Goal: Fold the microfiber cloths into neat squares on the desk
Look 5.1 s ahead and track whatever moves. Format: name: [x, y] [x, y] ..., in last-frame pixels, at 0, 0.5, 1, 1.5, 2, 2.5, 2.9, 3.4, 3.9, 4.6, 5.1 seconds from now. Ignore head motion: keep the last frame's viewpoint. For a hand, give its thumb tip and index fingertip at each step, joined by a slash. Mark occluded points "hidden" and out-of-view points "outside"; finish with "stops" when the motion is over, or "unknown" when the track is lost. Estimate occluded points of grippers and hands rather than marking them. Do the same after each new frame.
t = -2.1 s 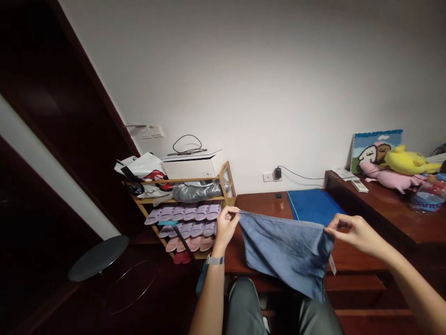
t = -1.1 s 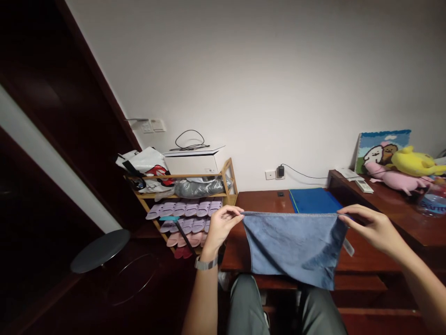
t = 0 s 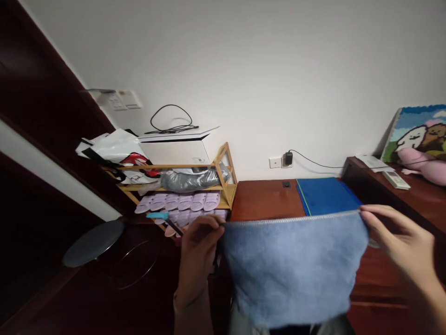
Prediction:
light grey-blue microfiber cloth: [293, 268] [274, 239] [277, 243] [280, 246] [282, 248] [277, 248] [279, 247] [277, 247] [275, 246] [278, 241] [273, 239]
left hand: [223, 229]/[214, 231] [251, 214]/[253, 210] [261, 251]/[259, 242] [261, 238]/[259, 226] [284, 219]/[283, 212] [255, 215]/[253, 207] [266, 216]/[266, 206] [260, 217]/[258, 208] [256, 215]/[253, 206] [275, 228]/[274, 217] [253, 239]/[252, 227]
right hand: [363, 215]/[361, 212] [285, 208]/[283, 203] [294, 238]/[288, 228] [289, 222]/[291, 212] [291, 221]/[295, 212] [291, 222]/[295, 212] [291, 222]/[294, 212] [291, 222]/[294, 212] [288, 220]/[292, 210] [289, 226]/[292, 216] [289, 234]/[292, 223]

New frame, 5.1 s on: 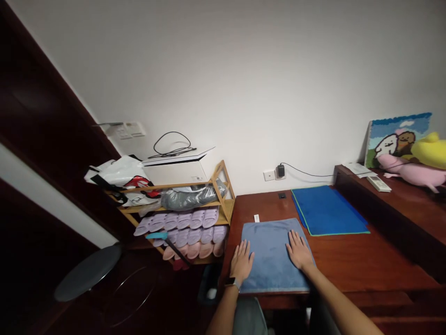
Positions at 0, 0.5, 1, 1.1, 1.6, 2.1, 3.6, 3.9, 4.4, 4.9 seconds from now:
left hand: [253, 254]/[252, 242] [272, 266]/[269, 251] [255, 269]/[250, 254] [255, 269]/[250, 254] [254, 269]/[251, 255] [298, 261]/[293, 245] [254, 251]/[252, 238] [269, 234]/[270, 226] [249, 225]/[251, 221] [248, 223]/[250, 225]
right hand: [288, 246]/[290, 235] [287, 264]/[287, 250] [289, 262]/[290, 248] [277, 265]/[278, 251] [306, 263]/[308, 249] [306, 263]/[308, 250] [288, 231]/[290, 221] [288, 231]/[290, 223] unknown

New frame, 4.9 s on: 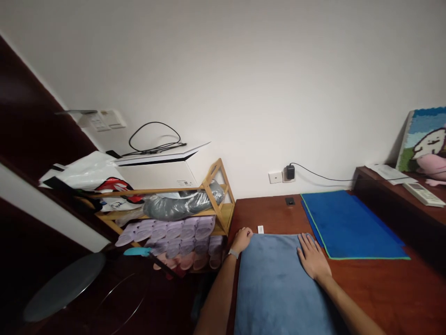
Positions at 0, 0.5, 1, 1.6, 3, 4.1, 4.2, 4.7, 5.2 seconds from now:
light grey-blue microfiber cloth: [280, 283] [283, 283] [282, 283] [284, 285] [287, 286] [287, 285] [286, 283] [286, 282] [287, 291]
left hand: [250, 234]/[252, 237] [260, 242]/[263, 234] [261, 245]/[261, 235] [265, 241]/[265, 231] [261, 246]/[258, 233] [268, 284]/[269, 264] [296, 294]/[294, 271] [250, 292]/[247, 274] outside/[259, 334]
right hand: [298, 249]/[299, 236] [298, 248]/[299, 235] [298, 248]/[300, 234] [298, 247]/[300, 234] [299, 247]/[300, 234] [310, 276]/[309, 258] [313, 284]/[311, 265] [317, 293]/[314, 273] outside/[330, 334]

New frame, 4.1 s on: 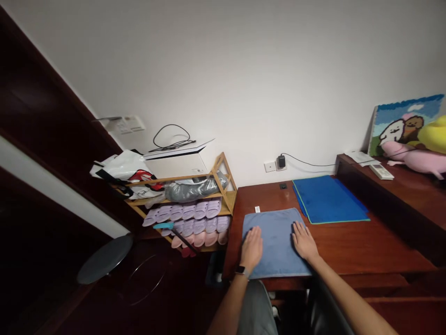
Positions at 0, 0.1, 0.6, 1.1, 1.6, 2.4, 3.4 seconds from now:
light grey-blue microfiber cloth: [276, 241] [275, 240] [276, 240] [276, 243] [287, 260] [338, 189] [324, 193]
left hand: [262, 240]/[263, 228] [281, 244]/[281, 231] [250, 248]/[247, 237] [248, 282]/[256, 270] [244, 271]/[248, 268] [299, 165]/[293, 167] [304, 209]/[304, 207]
right hand: [293, 235]/[294, 224] [295, 240]/[295, 229] [298, 245]/[297, 234] [314, 281]/[304, 266] [343, 268]/[330, 258] [375, 154]/[369, 156] [359, 202]/[356, 203]

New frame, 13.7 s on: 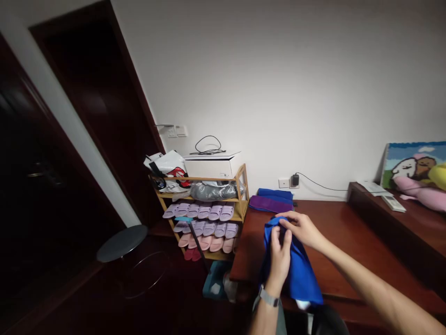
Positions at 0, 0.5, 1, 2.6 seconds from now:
long royal blue microfiber towel: [293, 261] [304, 273] [309, 279] [323, 247]
left hand: [288, 234]/[286, 230] [297, 244]/[293, 236] [312, 261]/[304, 244] [243, 205]/[240, 207]
right hand: [281, 219]/[276, 216] [308, 256]/[302, 243] [315, 271]/[312, 272] [400, 215]/[406, 217]

